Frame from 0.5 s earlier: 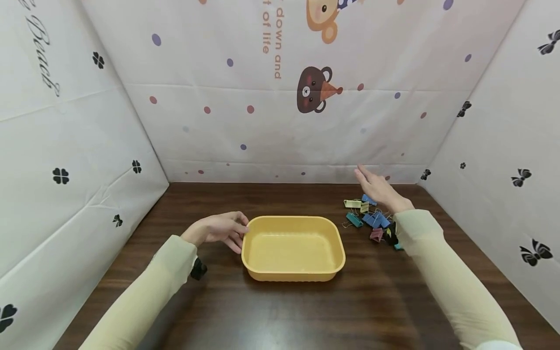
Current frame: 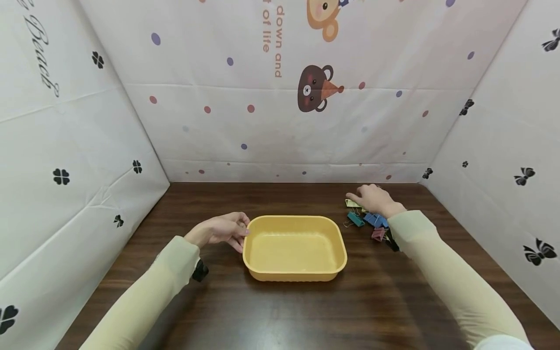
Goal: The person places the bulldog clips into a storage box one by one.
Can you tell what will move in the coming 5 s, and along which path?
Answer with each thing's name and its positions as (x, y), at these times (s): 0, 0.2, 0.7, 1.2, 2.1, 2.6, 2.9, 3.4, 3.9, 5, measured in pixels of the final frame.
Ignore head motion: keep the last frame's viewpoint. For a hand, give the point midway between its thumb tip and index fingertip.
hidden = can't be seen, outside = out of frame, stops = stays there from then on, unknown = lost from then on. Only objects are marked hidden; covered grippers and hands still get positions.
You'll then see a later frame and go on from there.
teal binder clip: (355, 219) (355, 219) (354, 219) (349, 214) (343, 204) (338, 202) (329, 201) (314, 209) (296, 222) (283, 246)
right hand: (355, 199) (354, 211) (355, 213) (358, 210) (351, 198) (345, 194) (338, 194) (321, 201) (302, 215) (328, 190)

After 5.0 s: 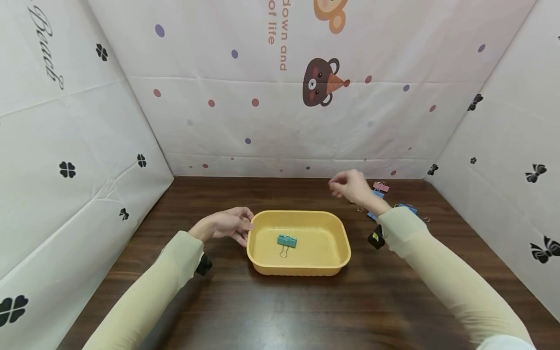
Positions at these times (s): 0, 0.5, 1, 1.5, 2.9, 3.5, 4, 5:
yellow binder clip: (356, 199) (356, 199) (354, 200) (351, 200) (348, 191) (340, 188) (329, 187) (306, 203)
right hand: (332, 186) (365, 190) (354, 191) (355, 196) (352, 191) (344, 186) (331, 184) (305, 205)

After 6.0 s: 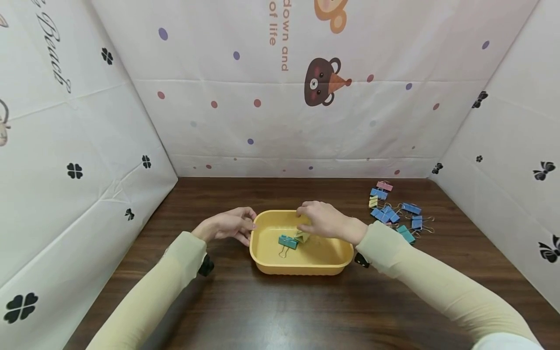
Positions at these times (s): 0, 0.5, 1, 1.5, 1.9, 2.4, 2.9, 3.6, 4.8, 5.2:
yellow binder clip: (373, 202) (373, 202) (373, 202) (372, 202) (371, 201) (369, 200) (366, 193) (350, 188) (318, 188) (308, 195)
right hand: (299, 223) (337, 190) (369, 196) (375, 200) (374, 202) (371, 197) (369, 189) (351, 185) (317, 188) (307, 195)

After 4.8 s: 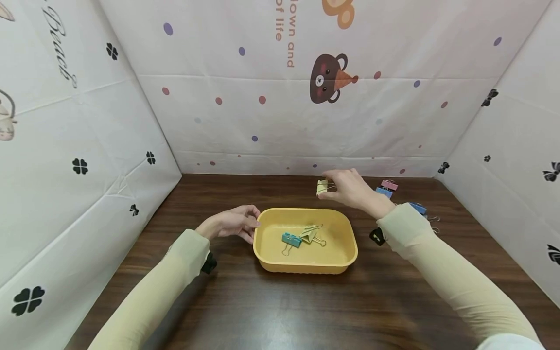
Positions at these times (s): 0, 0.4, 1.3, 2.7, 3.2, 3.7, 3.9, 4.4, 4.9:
yellow binder clip: (323, 187) (313, 193) (303, 209) (300, 229) stops
right hand: (322, 187) (312, 193) (302, 211) (309, 211) (343, 187) (389, 186) (402, 193) (396, 201) (396, 204)

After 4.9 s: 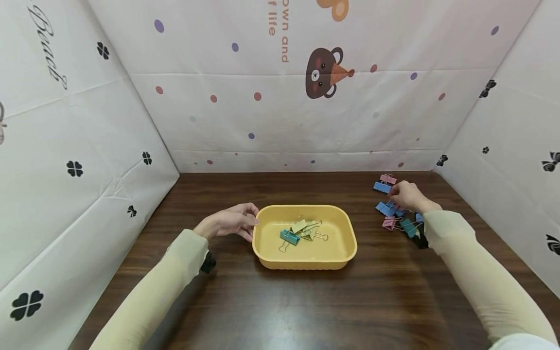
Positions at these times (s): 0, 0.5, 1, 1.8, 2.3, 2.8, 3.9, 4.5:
blue binder clip: (384, 209) (385, 208) (382, 208) (372, 203) (374, 195) (372, 193) (346, 192) (331, 199)
blue binder clip: (398, 211) (398, 211) (398, 211) (386, 211) (381, 204) (377, 206) stops
right hand: (394, 199) (393, 198) (391, 196) (383, 192) (385, 184) (384, 181) (354, 178) (338, 183)

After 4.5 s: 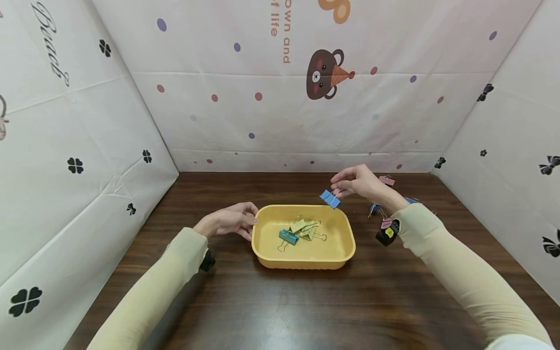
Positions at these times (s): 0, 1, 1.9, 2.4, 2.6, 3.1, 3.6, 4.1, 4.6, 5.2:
blue binder clip: (330, 199) (316, 222) (313, 240) stops
blue binder clip: (374, 208) (374, 208) (374, 208) (374, 208) (374, 208) (377, 208) (375, 206) (374, 204) (377, 203) (368, 196)
right hand: (338, 184) (320, 207) (360, 185) (387, 199) (389, 209) (392, 215) unknown

